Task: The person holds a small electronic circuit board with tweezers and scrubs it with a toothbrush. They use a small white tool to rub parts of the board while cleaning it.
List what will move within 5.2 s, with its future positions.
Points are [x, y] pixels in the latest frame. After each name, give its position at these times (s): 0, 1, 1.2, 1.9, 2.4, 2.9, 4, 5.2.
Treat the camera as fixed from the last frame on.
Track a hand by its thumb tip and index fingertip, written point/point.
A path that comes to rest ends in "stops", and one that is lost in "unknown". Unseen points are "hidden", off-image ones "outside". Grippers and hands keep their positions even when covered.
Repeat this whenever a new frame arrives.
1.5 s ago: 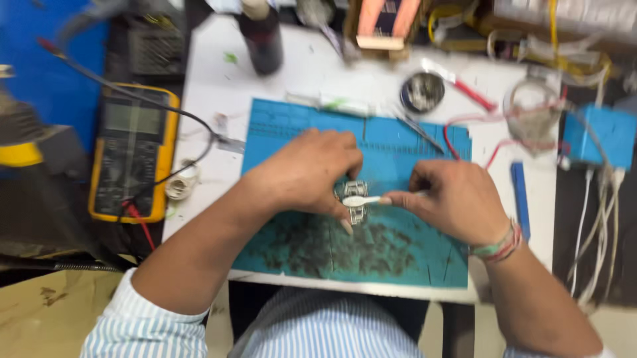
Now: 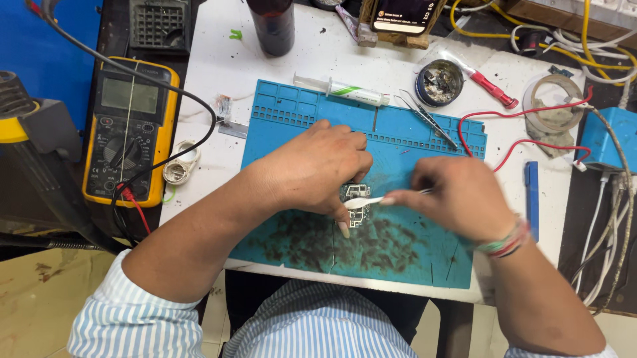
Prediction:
small circuit board: [355, 204] [356, 201] [356, 204] [357, 201] [364, 204] [366, 203] [373, 204] [371, 200]
white and yellow toothbrush: [400, 197] [415, 192] [397, 202] [398, 189] [408, 187] [429, 181] [399, 189] [421, 190]
left hand: [342, 233]/[350, 182] [342, 229]/[353, 182] [340, 229]/[353, 182] [346, 231]/[362, 175] [348, 228]/[362, 182] [346, 228]/[356, 179] [356, 229]/[390, 190] [345, 231]/[386, 187]
right hand: [389, 204]/[420, 192] [391, 201]/[426, 192] [390, 202]/[422, 192] [386, 198]/[415, 187] [400, 194]/[428, 181] [417, 188]/[448, 180] [391, 197]/[423, 188] [411, 195]/[442, 185]

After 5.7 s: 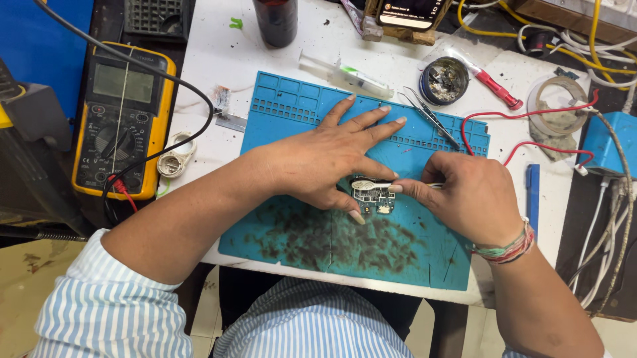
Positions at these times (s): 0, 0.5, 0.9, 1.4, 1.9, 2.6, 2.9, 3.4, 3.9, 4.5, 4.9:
white and yellow toothbrush: [410, 185] [406, 188] [408, 192] [422, 187] [403, 188] [406, 198] [401, 197] [426, 193] [400, 199] stops
left hand: [349, 223]/[395, 181] [352, 225]/[382, 182] [354, 224]/[378, 179] [352, 223]/[375, 181] [352, 222]/[378, 178] [341, 225]/[371, 183] stops

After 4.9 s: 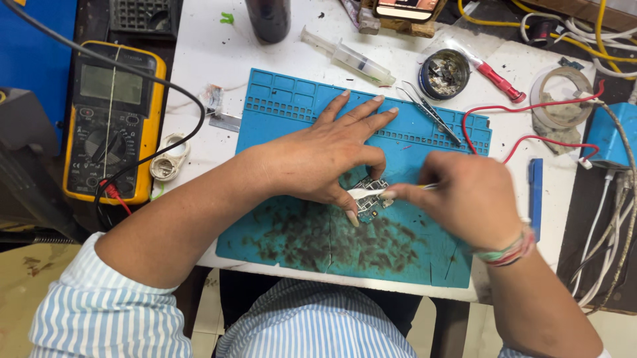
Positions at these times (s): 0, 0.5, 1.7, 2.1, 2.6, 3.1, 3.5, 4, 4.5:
white and yellow toothbrush: [403, 189] [421, 177] [410, 185] [432, 171] [409, 199] [412, 192] [400, 192] [420, 186] [401, 198]
left hand: [350, 223]/[368, 179] [352, 222]/[370, 177] [352, 225]/[366, 178] [351, 225]/[367, 178] [348, 225]/[364, 178] [346, 226]/[364, 178] [346, 227]/[364, 177] [350, 224]/[359, 180] [348, 226]/[355, 181]
right hand: [404, 192]/[440, 180] [400, 191]/[446, 179] [406, 193]/[447, 177] [410, 188]/[454, 175] [411, 201]/[451, 184] [409, 200]/[449, 183] [397, 196]/[440, 180] [399, 198]/[443, 182] [394, 205]/[434, 188]

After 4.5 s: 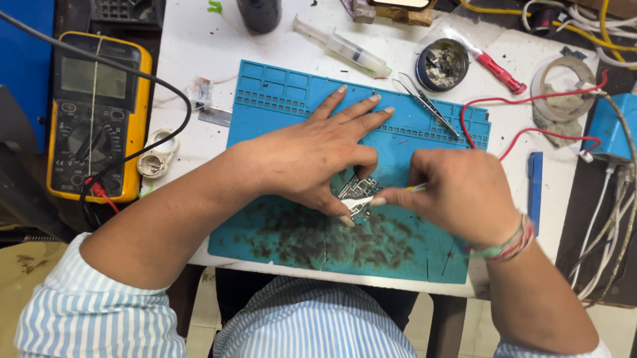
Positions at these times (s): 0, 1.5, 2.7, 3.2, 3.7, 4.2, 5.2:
white and yellow toothbrush: [395, 194] [396, 192] [397, 192] [412, 178] [420, 167] [412, 178] [415, 171]
left hand: [341, 223]/[347, 177] [339, 226]/[350, 178] [338, 226]/[351, 177] [341, 226]/[351, 176] [341, 224]/[352, 176] [340, 225]/[355, 173] [337, 224]/[358, 166]
right hand: [388, 201]/[430, 183] [397, 194]/[436, 176] [401, 194]/[440, 173] [396, 188]/[435, 172] [404, 184]/[445, 167] [403, 188]/[446, 173] [404, 175]/[449, 166]

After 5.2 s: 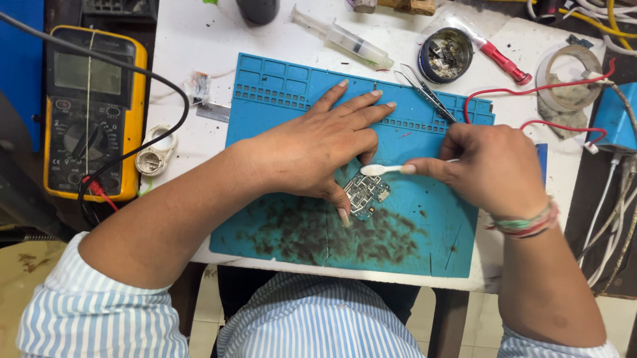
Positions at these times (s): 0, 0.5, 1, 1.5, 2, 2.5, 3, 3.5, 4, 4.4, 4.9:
small circuit board: [365, 195] [367, 199] [366, 197] [357, 182] [366, 184] [365, 186] [367, 186] [366, 188] stops
white and yellow toothbrush: [419, 166] [436, 151] [446, 140] [449, 148] [424, 172] [414, 172] [429, 171] [449, 134] [396, 118] stops
curved metal tweezers: [435, 99] [435, 99] [435, 99] [435, 99] [435, 99] [435, 99] [435, 99] [435, 99] [433, 97] [463, 110] [453, 161]
left hand: [340, 220]/[361, 161] [349, 228]/[369, 143] [361, 231]/[352, 169] [344, 203]/[355, 147] [348, 210]/[363, 164] [350, 215]/[374, 165] [349, 213]/[375, 170] [349, 219]/[373, 165] [350, 213]/[362, 162] [354, 219]/[364, 160] [346, 215]/[357, 161]
right hand: [407, 171]/[453, 162] [428, 156]/[467, 153] [440, 144]/[479, 146] [443, 151]/[480, 151] [425, 176]/[457, 164] [407, 175]/[445, 164] [406, 177]/[448, 170] [447, 137]/[474, 140] [430, 109]/[447, 106] [458, 117]/[471, 115] [423, 149]/[426, 131]

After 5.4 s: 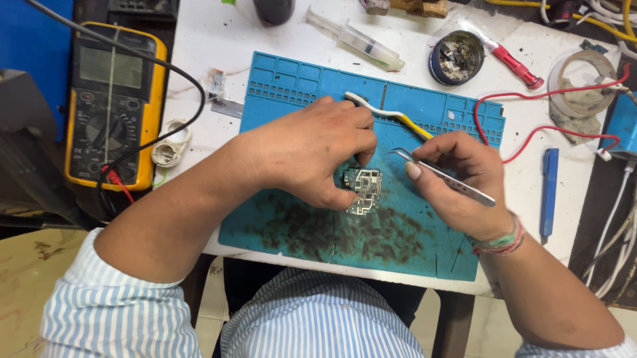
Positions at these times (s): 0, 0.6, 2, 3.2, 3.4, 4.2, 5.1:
small circuit board: [362, 189] [361, 188] [377, 189] [363, 187] stops
curved metal tweezers: [448, 179] [430, 177] [441, 191] [425, 189] stops
left hand: [349, 204]/[355, 164] [343, 198]/[358, 164] [361, 198]/[379, 166] [344, 199]/[358, 165] stops
right hand: [409, 169]/[414, 157] [404, 181]/[405, 168] [419, 194]/[418, 186] [400, 191]/[400, 184] stops

